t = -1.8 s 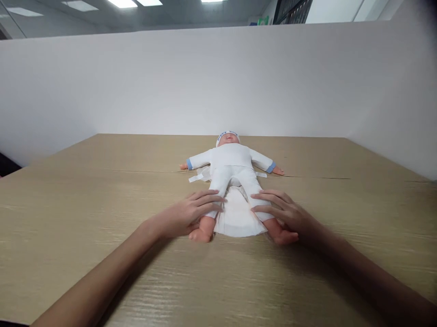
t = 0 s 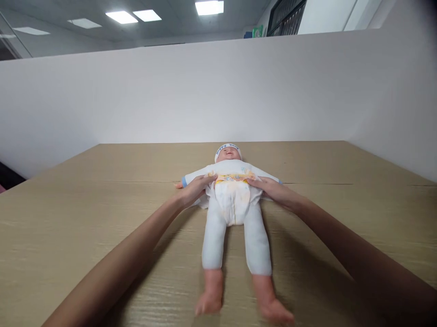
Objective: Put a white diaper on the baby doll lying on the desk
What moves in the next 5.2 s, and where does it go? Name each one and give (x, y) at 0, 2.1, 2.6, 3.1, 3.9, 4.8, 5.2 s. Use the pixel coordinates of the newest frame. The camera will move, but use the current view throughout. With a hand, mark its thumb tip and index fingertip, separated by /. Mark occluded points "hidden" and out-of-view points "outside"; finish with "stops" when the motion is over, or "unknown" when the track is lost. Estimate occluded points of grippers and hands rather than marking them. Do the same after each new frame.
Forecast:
baby doll in white clothes: (231, 182) (231, 188) (235, 191) (229, 197) (233, 194) stops
white diaper: (232, 197) (236, 220) (235, 215) (228, 220) (235, 216) stops
left hand: (222, 176)/(221, 184) (262, 209)/(256, 179) (223, 192)/(225, 179) (197, 211)/(188, 214) (217, 187)/(215, 189) (231, 245)/(221, 240) (233, 238)/(220, 243)
right hand: (245, 179)/(242, 185) (243, 183)/(252, 195) (260, 219)/(248, 194) (213, 195)/(223, 193) (215, 188)/(230, 196) (249, 243)/(252, 244) (246, 245)/(246, 243)

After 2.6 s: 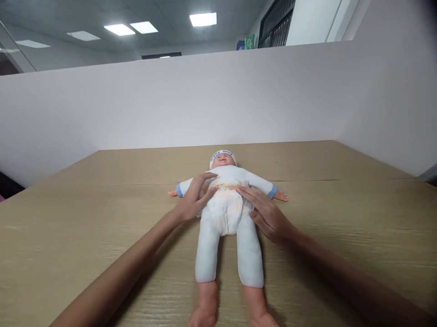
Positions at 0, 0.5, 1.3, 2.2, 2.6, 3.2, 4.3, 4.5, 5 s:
left hand: (215, 190)/(217, 178) (193, 209)/(185, 212) (210, 185)/(209, 188) (223, 236)/(215, 233) (225, 230)/(213, 235) (223, 231)/(214, 234) (218, 218)/(213, 223) (216, 219)/(212, 221) (202, 188)/(195, 179)
right hand: (249, 212)/(238, 190) (206, 192)/(215, 190) (209, 186)/(222, 193) (240, 234)/(243, 235) (238, 236)/(237, 235) (234, 240)/(238, 238) (238, 223)/(243, 226) (242, 225)/(245, 227) (252, 187)/(255, 173)

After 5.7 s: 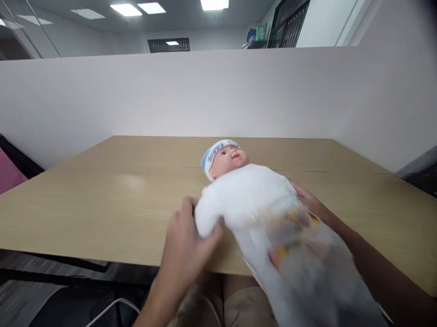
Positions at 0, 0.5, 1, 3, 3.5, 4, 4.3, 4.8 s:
baby doll in white clothes: (270, 218) outside outside outside outside outside outside outside
white diaper: (304, 254) outside outside hidden hidden (251, 291) stops
left hand: (216, 223)/(203, 216) outside outside outside outside outside outside outside
right hand: (278, 191)/(268, 181) outside/(243, 303) outside unknown

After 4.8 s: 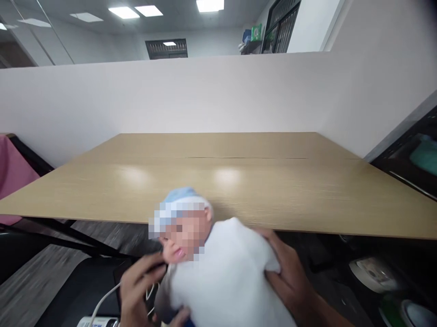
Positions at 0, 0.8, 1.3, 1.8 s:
baby doll in white clothes: (229, 282) (238, 220) (231, 177) (227, 155)
left hand: (179, 284)/(165, 251) (200, 207)/(201, 193) (206, 171)/(198, 167) (205, 153)/(199, 148)
right hand: (256, 257)/(245, 237) (272, 207)/(272, 200) (255, 172)/(256, 169) (248, 154)/(252, 151)

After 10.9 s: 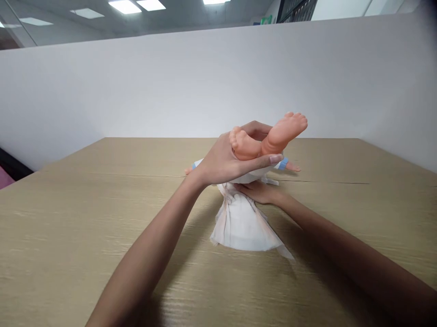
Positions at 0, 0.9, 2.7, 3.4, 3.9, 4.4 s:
baby doll in white clothes: (249, 156) (242, 173) (239, 164) (243, 179) stops
white diaper: (242, 216) (245, 221) (240, 177) (243, 197) (246, 204) (246, 206)
left hand: (283, 160)/(278, 144) (214, 240)/(232, 217) (237, 156)/(232, 162) (223, 165)/(219, 165) (274, 188)/(265, 180) (268, 190)/(262, 175)
right hand: (235, 183)/(233, 172) (294, 228)/(273, 226) unknown

